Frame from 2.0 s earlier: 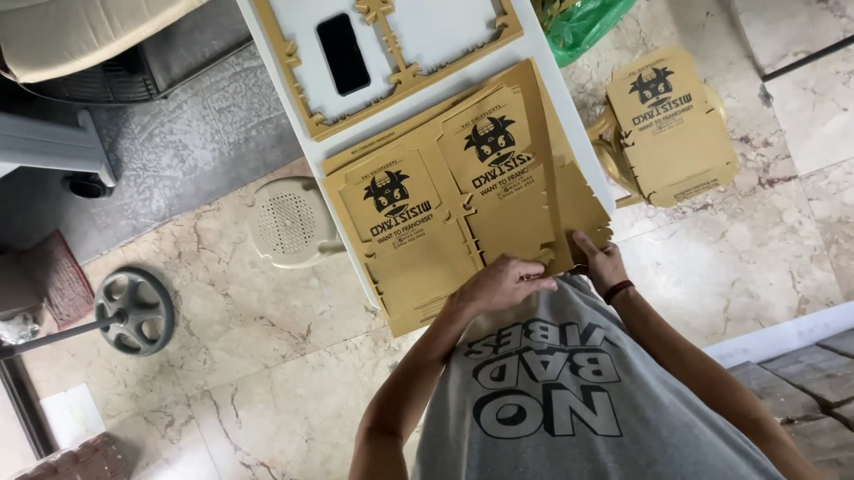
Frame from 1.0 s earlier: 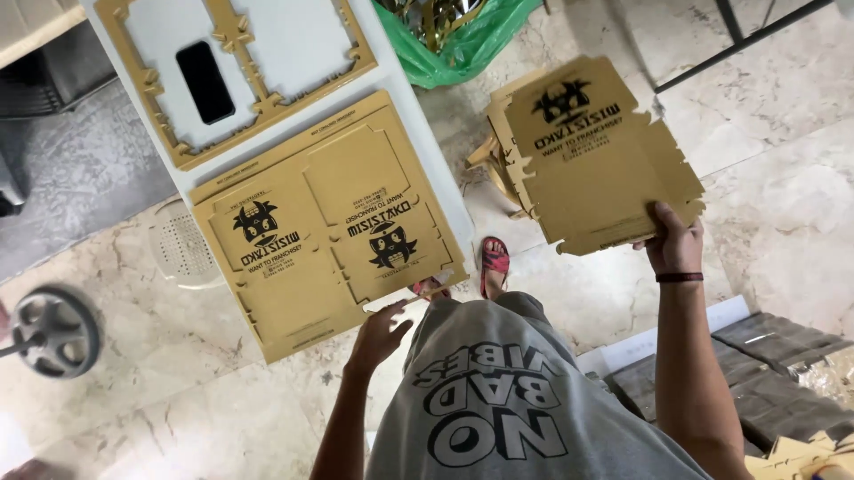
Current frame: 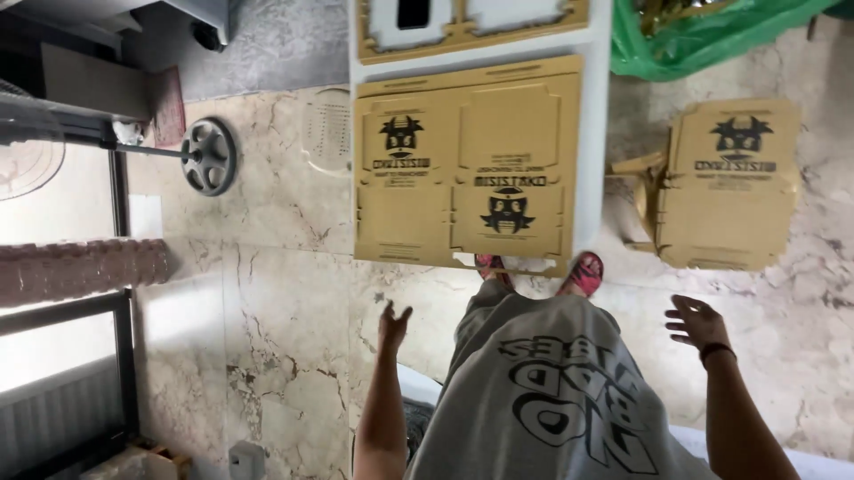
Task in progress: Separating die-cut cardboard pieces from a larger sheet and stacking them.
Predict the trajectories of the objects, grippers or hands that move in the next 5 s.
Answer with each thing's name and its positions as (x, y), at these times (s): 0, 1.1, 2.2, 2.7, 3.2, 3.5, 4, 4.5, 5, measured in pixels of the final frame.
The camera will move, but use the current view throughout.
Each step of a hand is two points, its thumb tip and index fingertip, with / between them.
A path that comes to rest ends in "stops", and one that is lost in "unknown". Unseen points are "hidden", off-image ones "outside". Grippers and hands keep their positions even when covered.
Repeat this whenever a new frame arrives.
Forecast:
cardboard offcut frame: (456, 171) (453, 182) (468, 181) (482, 193) (459, 179) (460, 189) (451, 187) (457, 187) (447, 188)
left hand: (414, 305)/(392, 300) (416, 234)/(404, 198) (426, 248)/(433, 202) (420, 241)/(434, 204) (430, 248)/(431, 202) (440, 252)/(436, 203) (436, 249)/(434, 202) (425, 251)/(433, 208) (393, 238)/(428, 240)
right hand: (671, 297)/(678, 301) (435, 245)/(439, 246) (445, 253)/(454, 260) (465, 262)/(475, 270) (443, 247)/(441, 254) (439, 246)/(442, 265) (433, 240)/(425, 267) (437, 249)/(434, 265) (397, 249)/(395, 269)

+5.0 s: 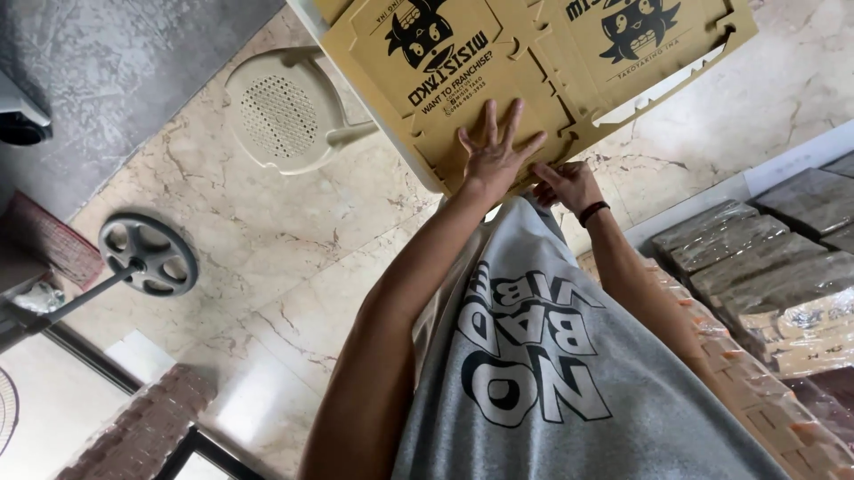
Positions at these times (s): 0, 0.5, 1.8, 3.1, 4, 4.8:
die-cut cardboard box blank: (451, 83) (454, 76) (472, 89) stops
cardboard offcut frame: (534, 47) (538, 50) (569, 66) (540, 47) (527, 29) (526, 18)
left hand: (493, 162)/(543, 132) (489, 161)/(539, 131) (490, 178)/(539, 152) (518, 177)/(525, 159) (519, 202)/(511, 187) (428, 159)/(400, 106)
right hand: (530, 165)/(541, 189) (518, 184)/(518, 197) (504, 205)/(490, 218) (485, 207)/(477, 233) outside outside

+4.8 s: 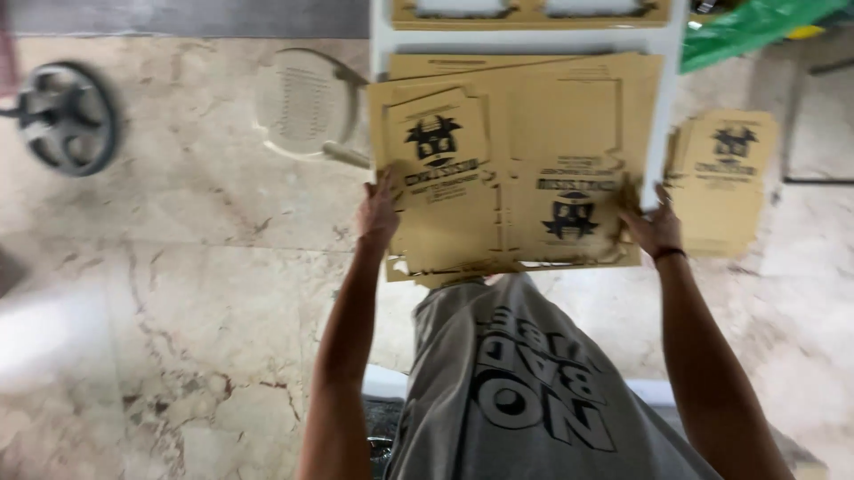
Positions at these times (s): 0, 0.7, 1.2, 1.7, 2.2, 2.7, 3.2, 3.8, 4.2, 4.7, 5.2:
die-cut cardboard box blank: (438, 184) (438, 184) (438, 184) (438, 184) (438, 184) (438, 184) (438, 184) (438, 184) (445, 208) (608, 224) (831, 273)
cardboard offcut frame: (504, 173) (505, 176) (528, 160) (553, 134) outside outside outside outside stops
left hand: (385, 212)/(390, 164) (383, 194)/(394, 172) (387, 176)/(394, 165) (401, 130)/(413, 118) outside outside outside (400, 194)/(354, 174) (422, 281)/(416, 269) (585, 298)/(569, 274) (660, 310)/(643, 291)
right hand: (624, 211)/(660, 184) (634, 185)/(625, 163) (687, 156)/(659, 138) (724, 117)/(694, 93) outside outside outside (536, 187)/(533, 168) (521, 226)/(525, 216) (659, 285)/(664, 276) outside

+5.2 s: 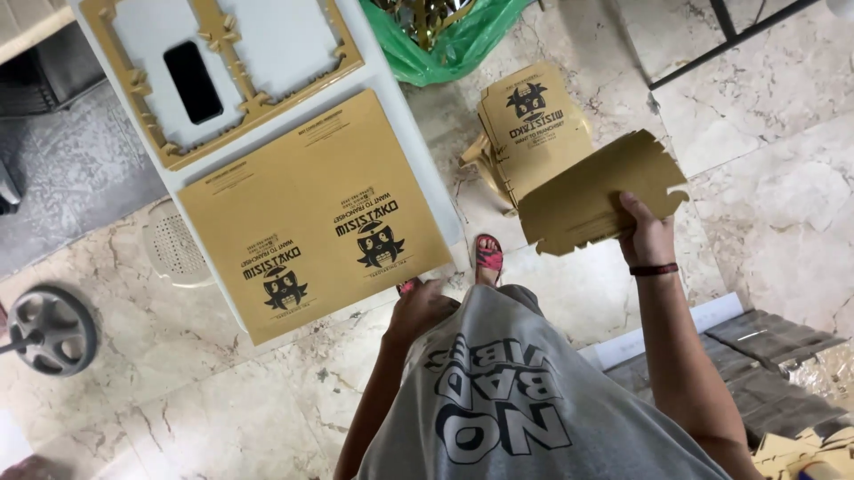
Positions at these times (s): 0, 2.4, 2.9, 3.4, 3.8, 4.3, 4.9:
die-cut cardboard box blank: (600, 195) (529, 151) stops
left hand: (454, 303)/(448, 289) (284, 374)/(282, 365) (264, 364)/(255, 360) (249, 327)/(248, 321) (250, 327)/(254, 323) (266, 325)/(255, 324) (244, 333)/(250, 331)

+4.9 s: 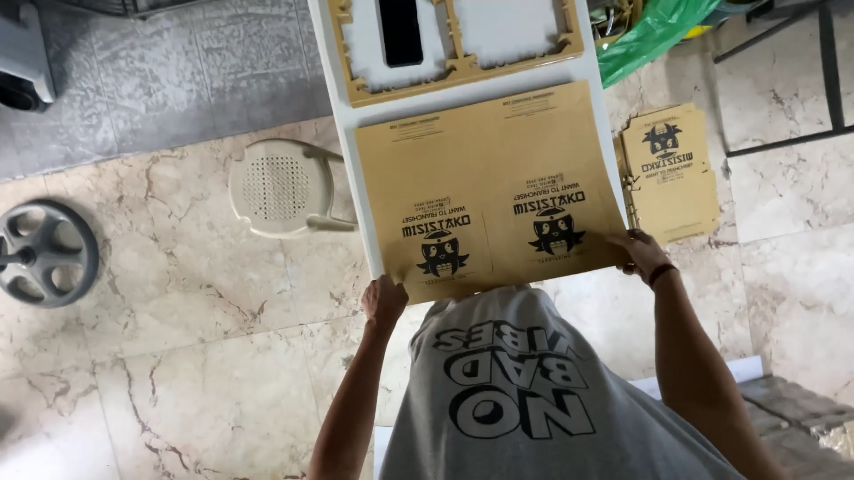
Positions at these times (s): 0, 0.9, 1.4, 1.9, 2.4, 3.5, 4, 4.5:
printed cardboard sheet: (488, 191) (500, 232) (511, 227) (514, 224) (520, 217) (536, 220) (521, 221) (536, 224)
left hand: (401, 286)/(396, 287) (394, 325)/(383, 303) (530, 293)/(515, 263) (571, 286)/(599, 240) (586, 293)/(598, 239) (587, 293)/(599, 240) (608, 280)/(588, 227) (592, 280)/(590, 229)
right hand: (612, 235)/(620, 238) (597, 278)/(599, 284) (606, 298)/(607, 296) (594, 294)/(604, 301) (615, 285)/(613, 295) (622, 287)/(623, 304) (607, 290)/(609, 303) (627, 289)/(622, 301)

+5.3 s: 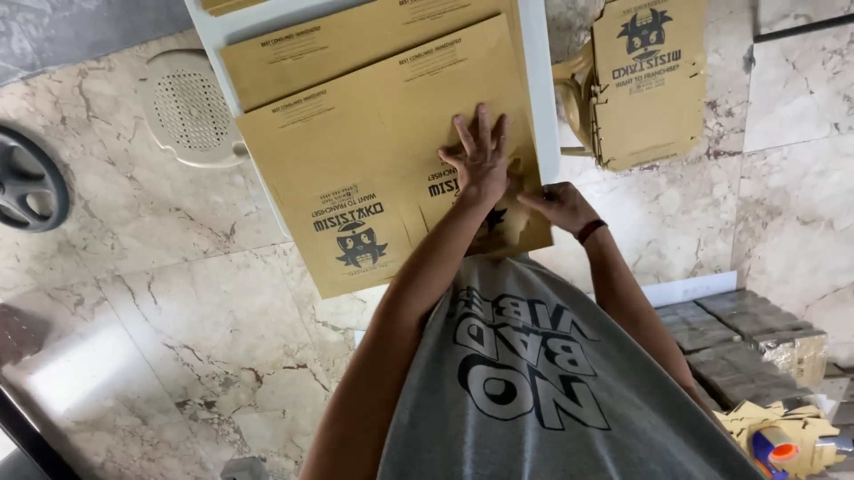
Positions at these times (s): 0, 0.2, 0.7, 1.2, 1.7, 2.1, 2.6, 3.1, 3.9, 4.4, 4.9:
printed cardboard sheet: (394, 153) (394, 161) (389, 159) (394, 161) (396, 171) (393, 160) (397, 176) (393, 182) (394, 190) (375, 196) (376, 179)
left hand: (490, 172)/(505, 118) (511, 147)/(491, 96) (481, 149)/(486, 88) (492, 151)/(486, 88) (499, 146)/(485, 90) (494, 147)/(477, 94) (391, 251)/(378, 200) (398, 262)/(377, 201) (367, 252)/(370, 204) (288, 256)/(283, 244) (302, 254)/(319, 255)
right hand: (520, 193)/(540, 205) (536, 150)/(520, 171) (522, 142)/(513, 167) (529, 135)/(532, 155) (536, 114)/(521, 145) (558, 171)/(557, 173) (398, 269)/(407, 260) (392, 274)/(395, 275) (336, 285)/(337, 293) (319, 294)/(331, 297) (299, 245)/(327, 259)

